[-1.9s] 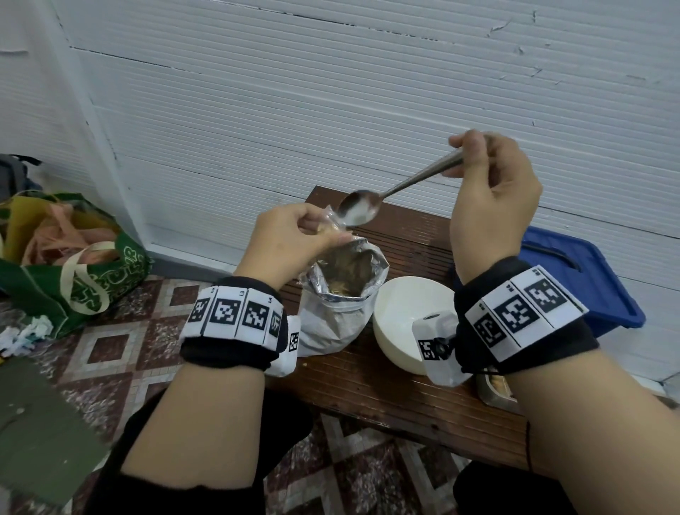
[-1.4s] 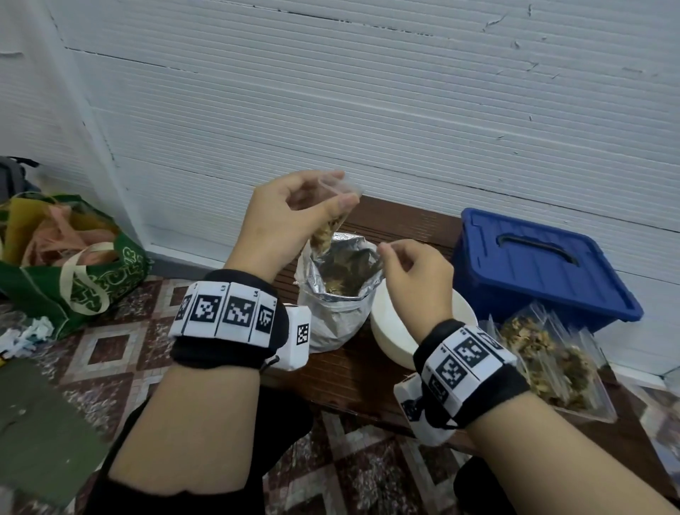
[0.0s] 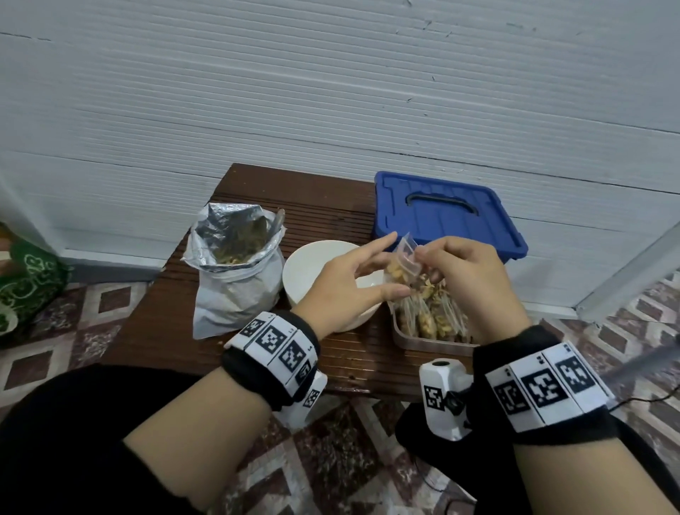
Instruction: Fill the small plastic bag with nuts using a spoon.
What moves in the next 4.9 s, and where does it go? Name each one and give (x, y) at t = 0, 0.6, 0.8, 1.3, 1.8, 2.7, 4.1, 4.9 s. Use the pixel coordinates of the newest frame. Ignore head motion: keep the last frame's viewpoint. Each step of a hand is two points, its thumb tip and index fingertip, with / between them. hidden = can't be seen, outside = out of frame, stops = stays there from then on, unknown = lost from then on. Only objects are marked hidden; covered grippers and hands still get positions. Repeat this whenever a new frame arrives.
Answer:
small clear zip bag: (403, 263) (439, 267) (482, 268) (510, 291) (492, 314) hidden hidden hidden
small clear zip bag: hidden hidden hidden hidden hidden hidden (368, 258) (362, 246)
left hand: (408, 294)/(398, 234) (413, 292)/(393, 247) (397, 276)/(385, 252) (390, 283)/(386, 265) (383, 281)/(382, 265) (351, 314)/(345, 286) (365, 258)/(365, 261) (363, 271)/(351, 246)
right hand: (418, 249)/(413, 269) (454, 249)/(457, 266) (495, 248)/(496, 264) (530, 273)/(523, 283) (489, 296)/(492, 308) (426, 250)/(427, 248) (388, 264)/(385, 248) (388, 266)/(403, 238)

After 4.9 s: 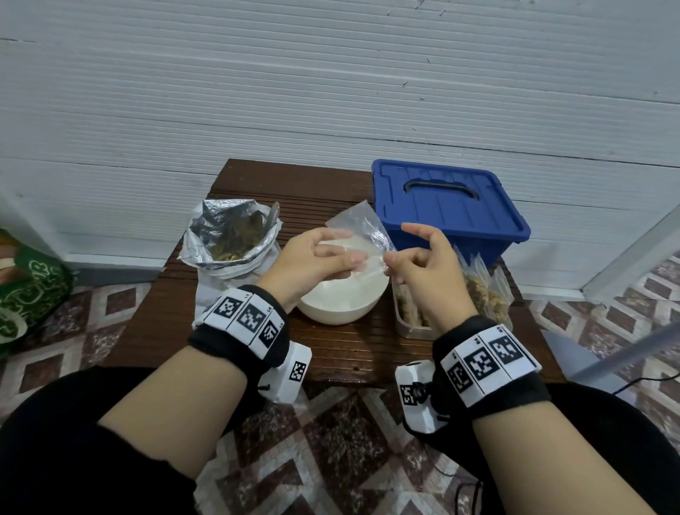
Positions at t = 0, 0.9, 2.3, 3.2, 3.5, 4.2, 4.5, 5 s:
metal spoon: (272, 217) (272, 217) (256, 219) (287, 209) (301, 184) (256, 158) (265, 132) (238, 215)
small clear zip bag: (360, 236) (370, 269) (198, 189) (166, 204) (191, 221) (211, 202) (175, 202) (185, 212)
left hand: (362, 261)/(349, 237) (386, 303)/(380, 256) (222, 198)/(208, 184) (202, 221)/(190, 177) (219, 238)/(211, 197) (246, 215)/(230, 199) (206, 193)/(189, 186) (214, 210)/(203, 195)
right hand: (387, 256)/(401, 226) (394, 248)/(404, 222) (254, 205)/(258, 214) (332, 168)/(320, 185) (349, 140)/(337, 154) (276, 114)/(267, 128) (328, 82)/(312, 88) (238, 217)/(246, 229)

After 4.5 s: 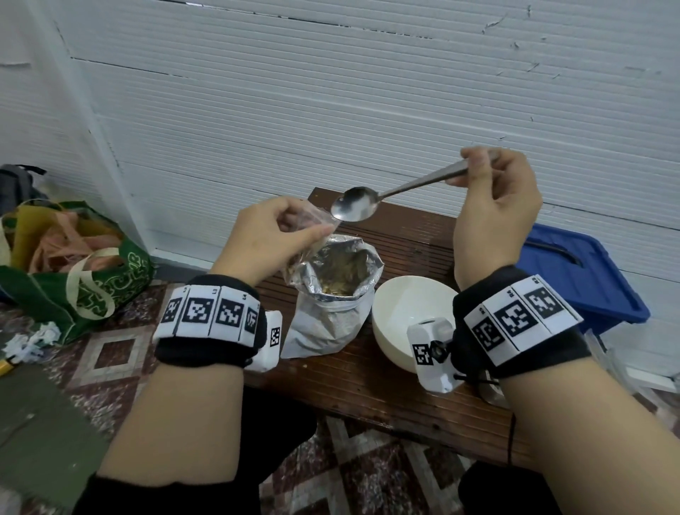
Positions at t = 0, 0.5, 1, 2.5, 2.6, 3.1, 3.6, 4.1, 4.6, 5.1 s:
metal spoon: (406, 187) (352, 254) (379, 264) (386, 224) (367, 248) (366, 268) (399, 247) (398, 219) (394, 191) (374, 268)
small clear zip bag: (306, 236) (311, 246) (309, 239) (307, 251) (307, 251) (306, 254) (304, 245) (329, 246) (314, 236) (316, 227)
left hand: (336, 233)/(319, 223) (339, 248)/(327, 232) (339, 244)/(325, 229) (336, 242)/(320, 234) (338, 242)/(322, 233) (339, 247)/(324, 236) (334, 250)/(321, 231) (352, 267)/(342, 236) (343, 242)/(324, 227) (334, 218)/(331, 204)
right hand: (482, 152)/(471, 158) (357, 257)/(358, 268) (419, 230)/(409, 244) (428, 179)/(419, 189) (382, 214)/(375, 225) (381, 238)/(380, 254) (461, 211)/(449, 225) (451, 173)/(439, 191) (458, 145)/(446, 154) (388, 234)/(386, 248)

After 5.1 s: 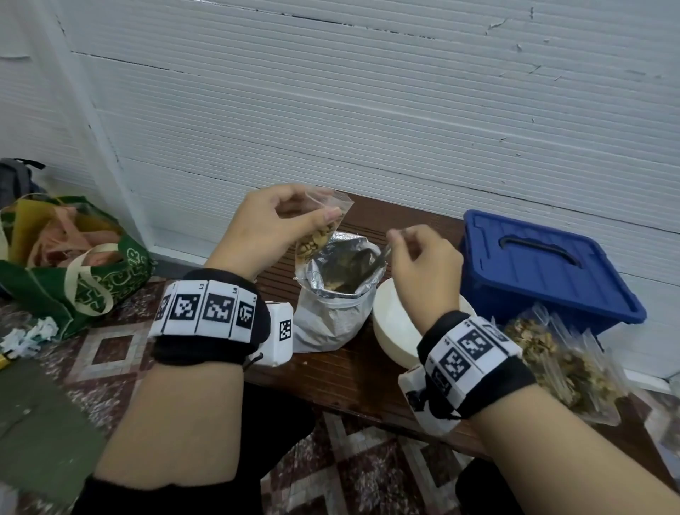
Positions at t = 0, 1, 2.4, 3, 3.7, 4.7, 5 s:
small clear zip bag: (320, 224) (499, 298) (561, 349) (558, 347) hidden hidden hidden
small clear zip bag: hidden hidden hidden hidden hidden (467, 295) (493, 294)
left hand: (338, 215)/(334, 201) (512, 302)/(507, 269) (496, 316)/(490, 305) (454, 298)/(452, 294) (440, 352)/(423, 306) (463, 303)/(455, 304) (486, 303)/(467, 285)
right hand: (391, 233)/(388, 246) (530, 281)/(508, 308) (571, 334)/(561, 344) (548, 338)/(561, 335) (539, 311)/(545, 303) (501, 324)/(502, 314) (496, 323)/(501, 310)

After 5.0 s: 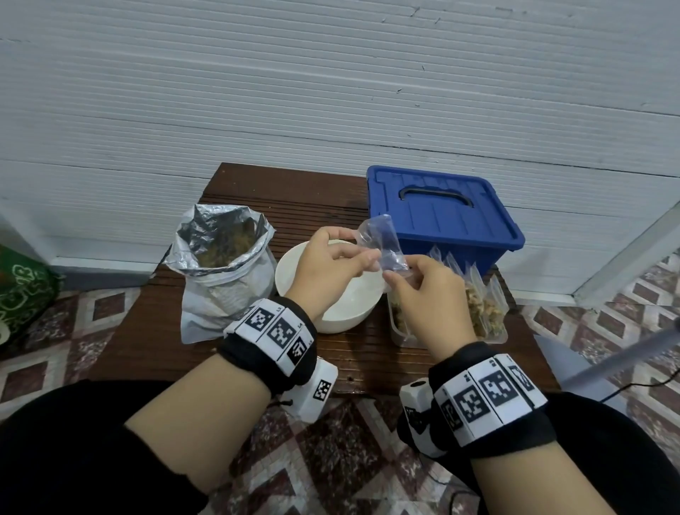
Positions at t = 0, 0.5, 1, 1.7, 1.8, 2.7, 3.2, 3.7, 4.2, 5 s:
metal spoon: hidden hidden hidden hidden hidden hidden hidden (224, 224) (245, 239) (279, 193)
small clear zip bag: (381, 243) (384, 252) (383, 255) (393, 271) (392, 273) (366, 235) (195, 174) (180, 205) (175, 201) (185, 220)
left hand: (375, 254)/(357, 239) (356, 236)/(358, 238) (338, 212)/(346, 218) (397, 326)/(406, 238) (397, 315)/(405, 248) (388, 252)/(378, 219) (230, 172)/(211, 165) (207, 205)/(203, 204) (204, 201)/(196, 199) (213, 239)/(201, 201)
right hand: (386, 272)/(393, 258) (404, 266)/(401, 249) (395, 271)/(397, 250) (395, 274)/(412, 239) (394, 274)/(411, 239) (418, 237)/(406, 241) (265, 216)/(273, 208) (231, 219)/(236, 228) (277, 193)/(274, 212) (331, 144)/(316, 167)

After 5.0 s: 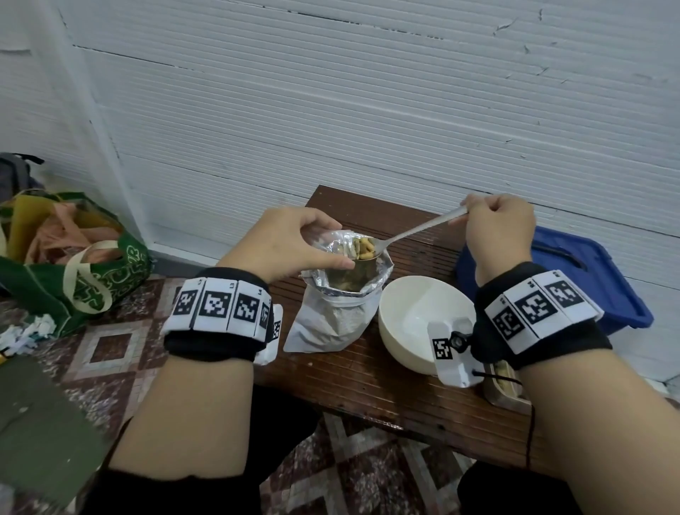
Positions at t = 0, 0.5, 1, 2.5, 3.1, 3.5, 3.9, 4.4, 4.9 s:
metal spoon: (410, 231) (396, 193) (362, 250) (409, 224) (425, 198) (363, 263) (385, 266) (429, 233) (404, 214)
small clear zip bag: (331, 244) (320, 239) (312, 254) (340, 247) (314, 246) (318, 253) (320, 249) (323, 248) (344, 240)
left hand: (356, 266)/(344, 229) (355, 237)/(336, 227) (351, 248)/(336, 235) (367, 270)/(354, 239) (346, 231)/(330, 222) (354, 239)/(339, 231) (352, 235)/(337, 229) (355, 243)/(339, 225) (368, 260)/(354, 232)
right hand: (472, 195)/(450, 213) (455, 150)/(451, 159) (374, 242)/(378, 257) (468, 180)/(459, 193) (507, 156)/(497, 167) (367, 261)/(375, 273) (423, 229)/(420, 245) (510, 194)/(503, 210) (466, 166)/(457, 180)

